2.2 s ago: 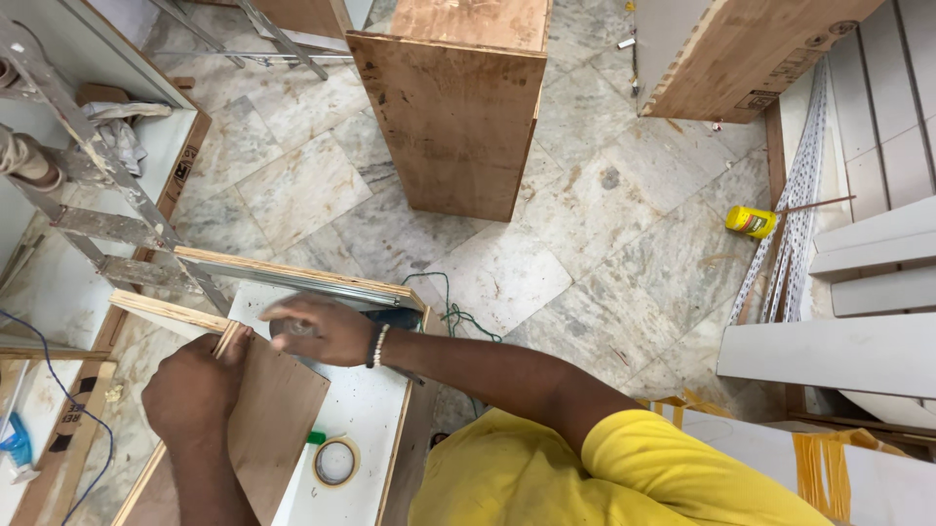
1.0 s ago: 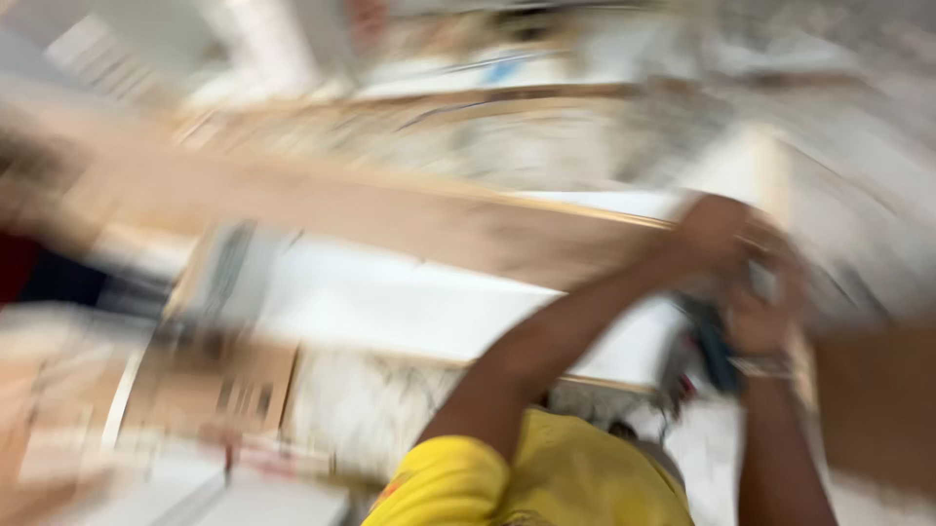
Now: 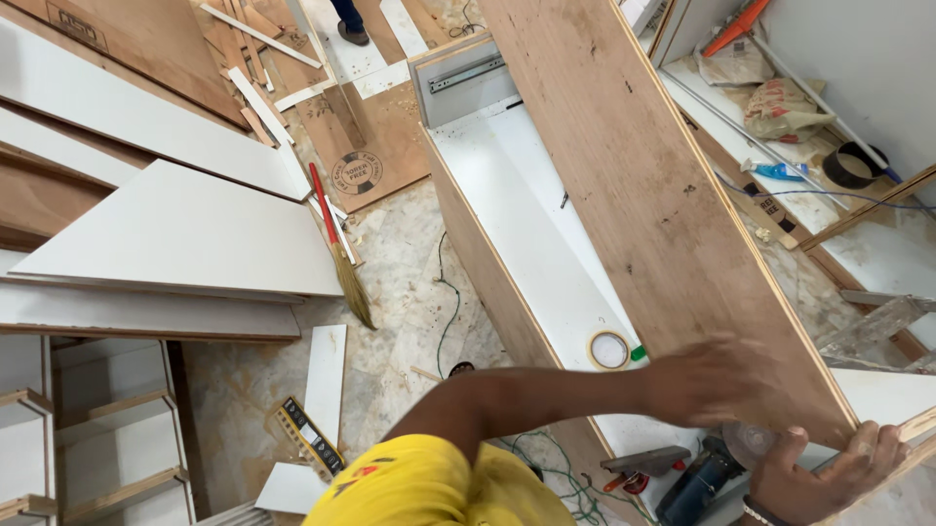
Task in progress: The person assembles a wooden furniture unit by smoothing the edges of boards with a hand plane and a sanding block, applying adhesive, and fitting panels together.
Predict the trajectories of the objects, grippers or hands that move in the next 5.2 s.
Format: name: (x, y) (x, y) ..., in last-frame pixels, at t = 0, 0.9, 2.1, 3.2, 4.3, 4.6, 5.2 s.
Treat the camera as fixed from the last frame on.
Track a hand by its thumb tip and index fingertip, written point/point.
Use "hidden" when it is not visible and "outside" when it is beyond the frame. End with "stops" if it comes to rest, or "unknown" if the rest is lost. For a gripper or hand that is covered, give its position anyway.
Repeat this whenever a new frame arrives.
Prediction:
metal hand plane with red handles: (643, 466) (643, 466) hidden (704, 493) outside outside outside
three-sided plywood drawer frame with white laminate: (643, 183) (642, 193) (707, 250) (707, 250) (707, 250) (707, 250) (712, 242)
left hand: (727, 422)/(764, 388) (502, 392)/(489, 375) (564, 420)/(551, 429) (664, 477)/(739, 430) outside/(847, 461) (840, 442)/(838, 418) (887, 411)/(854, 391)
right hand: (802, 434)/(863, 428) (828, 440)/(873, 438) (610, 447)/(630, 438) (720, 487)/(684, 470) outside (895, 498)/outside (888, 500)/outside

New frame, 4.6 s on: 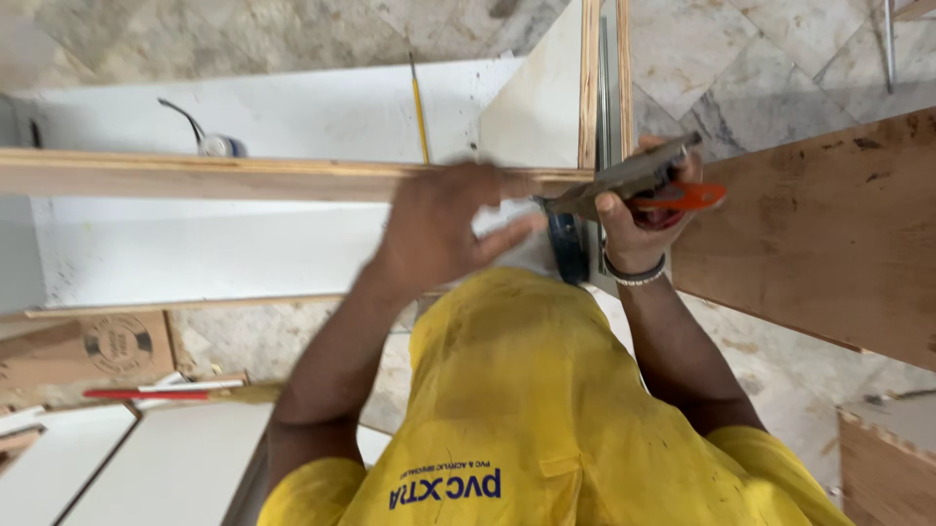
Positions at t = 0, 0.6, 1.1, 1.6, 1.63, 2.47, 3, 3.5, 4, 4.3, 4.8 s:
metal hand plane with red handles: (632, 183) (645, 185) (620, 190) (592, 193) (590, 192) (587, 195) (601, 183) (654, 203) (629, 182) stops
three-sided plywood drawer frame with white laminate: (249, 178) (277, 175) (280, 176) (290, 174) (288, 173) (293, 171) (291, 166) (317, 161) (388, 185) (386, 186) (416, 173)
left hand: (535, 228)/(521, 190) (536, 137)/(507, 141) (542, 139)/(507, 142) (543, 140)/(505, 140) (543, 140)/(505, 141) (545, 140)/(508, 138) (545, 133)/(512, 129) (603, 185)/(545, 154) (559, 174)/(512, 161) (560, 163)/(516, 172) (533, 157)/(499, 165)
right hand: (604, 202)/(662, 147) (605, 200)/(671, 154) (593, 199)/(673, 146) (566, 205)/(635, 150) (566, 204)/(636, 150) (564, 210)/(632, 156) (576, 199)/(643, 152) (640, 201)/(686, 187) (612, 190)/(653, 170) (607, 190)/(648, 170) (616, 185)/(652, 168)

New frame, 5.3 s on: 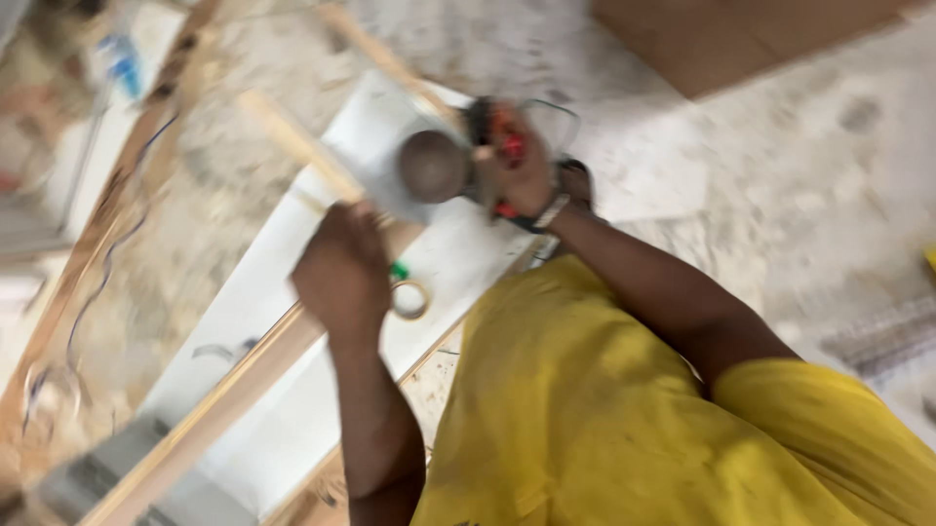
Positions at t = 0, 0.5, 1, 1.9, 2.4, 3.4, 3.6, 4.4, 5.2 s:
metal hand plane with red handles: (494, 153) (500, 152) (498, 156) (500, 151) (502, 154) (448, 206) (449, 316) (501, 248) (402, 224)
three-sided plywood drawer frame with white laminate: (227, 402) (180, 445) (182, 451) (202, 431) (207, 430) (175, 453) (175, 453) (175, 453) (183, 429)
left hand: (366, 209)/(362, 221) (410, 217)/(327, 160) (371, 162)/(275, 97) (291, 85)/(258, 86) (297, 81)/(276, 98) (363, 235)/(301, 171) (473, 356)/(354, 224) (434, 263)/(425, 219) (387, 248)/(368, 253)
right hand: (482, 152)/(489, 129) (492, 132)/(496, 98) (491, 138)/(495, 104) (491, 138)/(497, 100) (493, 138)/(498, 101) (464, 239)/(419, 157) (491, 348)/(416, 285) (522, 244)/(478, 212) (426, 254)/(403, 220)

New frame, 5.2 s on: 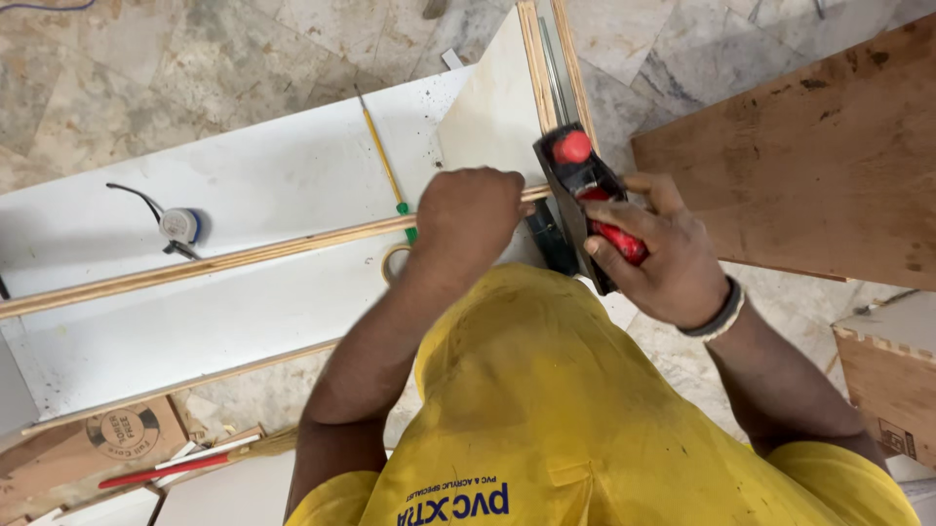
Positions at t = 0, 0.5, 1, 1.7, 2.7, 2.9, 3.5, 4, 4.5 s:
metal hand plane with red handles: (588, 205) outside (668, 159) (558, 270) (535, 369) (443, 383) outside outside outside
three-sided plywood drawer frame with white laminate: (219, 263) (142, 288) (72, 299) outside outside outside stops
left hand: (531, 215)/(506, 208) (520, 212)/(503, 203) (518, 206)/(503, 187) (305, 254)/(259, 208) (306, 316)/(252, 271) (254, 419)/(238, 377) outside outside outside
right hand: (589, 241)/(593, 202) outside (726, 144)/(654, 137) (611, 276)/(533, 240) (558, 374)/(511, 345) (466, 394)/(426, 361) outside outside outside

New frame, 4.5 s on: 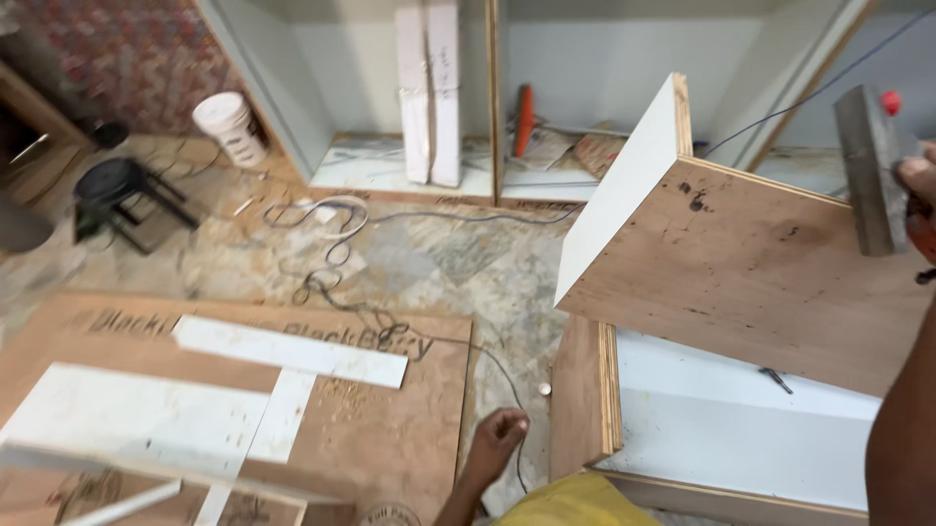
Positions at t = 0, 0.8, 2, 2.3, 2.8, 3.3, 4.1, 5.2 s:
metal hand plane with red handles: (877, 171) (887, 179) (794, 234) (692, 168) (689, 182) (697, 257) (688, 128) (702, 155)
three-sided plywood drawer frame with white laminate: (834, 300) (872, 315) (828, 344) (880, 340) (884, 357) (902, 366) outside (931, 336)
left hand: (527, 426)/(528, 421) (655, 251)/(613, 189) (647, 137)/(642, 169) (652, 137)/(640, 169) (652, 135)/(662, 158) (637, 152)/(677, 152) stops
right hand: (902, 167)/(883, 169) (915, 185)/(898, 167) (784, 240)/(817, 235) (673, 171)/(718, 164) (669, 181)/(713, 182) (664, 255)/(712, 262) (674, 132)/(701, 136) (685, 154)/(715, 165)

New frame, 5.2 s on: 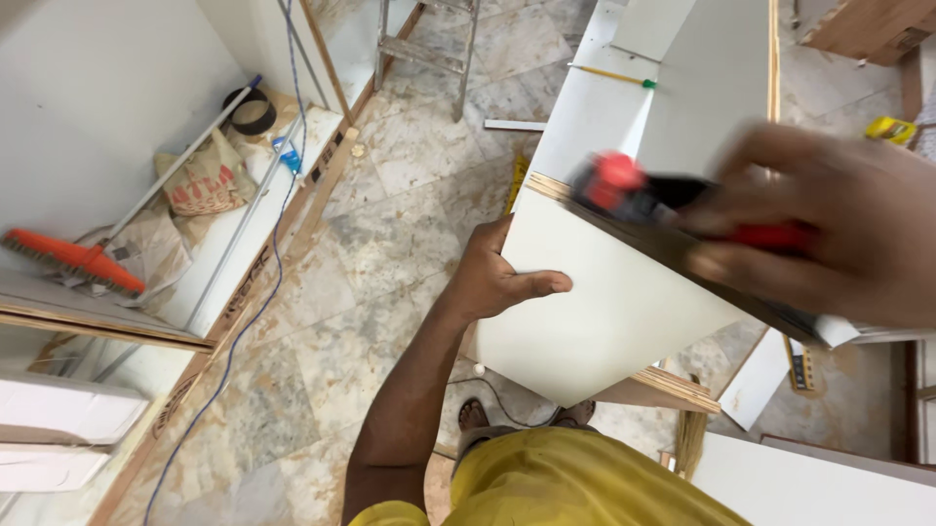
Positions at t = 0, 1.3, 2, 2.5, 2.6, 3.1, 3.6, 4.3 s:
metal hand plane with red handles: (687, 241) (755, 287) (818, 308) (627, 215) (710, 259) (660, 221) (719, 361) (760, 459)
three-sided plywood drawer frame with white laminate: (709, 117) (698, 161) (747, 130) (771, 94) (768, 121) (756, 157) (723, 246) (727, 336)
left hand: (572, 285)/(561, 229) (536, 277)/(523, 235) (580, 277)/(566, 225) (582, 282)/(562, 236) (586, 282)/(567, 236) (588, 288)/(566, 249) (592, 312)/(519, 257) (662, 357)/(679, 351)
right hand: (706, 272)/(700, 233) (725, 338)/(712, 273) (816, 353)/(794, 295) (636, 263)/(628, 215) (730, 309)/(707, 257) (670, 268)/(665, 224) unknown

